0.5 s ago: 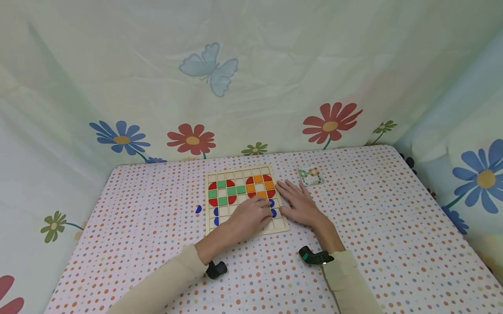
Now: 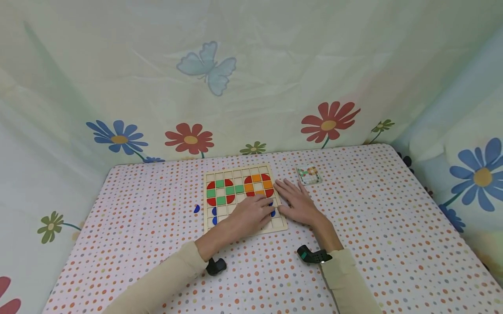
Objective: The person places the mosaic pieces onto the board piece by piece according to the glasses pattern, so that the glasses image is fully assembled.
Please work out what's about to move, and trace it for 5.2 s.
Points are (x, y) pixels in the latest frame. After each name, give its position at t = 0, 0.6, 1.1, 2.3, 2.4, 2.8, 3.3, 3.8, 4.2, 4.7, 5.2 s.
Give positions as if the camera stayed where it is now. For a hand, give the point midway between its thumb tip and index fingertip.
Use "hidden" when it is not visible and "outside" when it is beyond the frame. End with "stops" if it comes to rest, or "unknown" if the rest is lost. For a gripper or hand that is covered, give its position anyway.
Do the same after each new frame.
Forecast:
blue semicircle mosaic piece: (197, 208) (197, 208) (197, 208) (197, 209) (197, 209) (197, 209) (243, 220) (270, 223) (270, 222) hidden hidden
left hand: (285, 212) (278, 226) (244, 226) (211, 210) (211, 210) (212, 212) (256, 223) (284, 227) stops

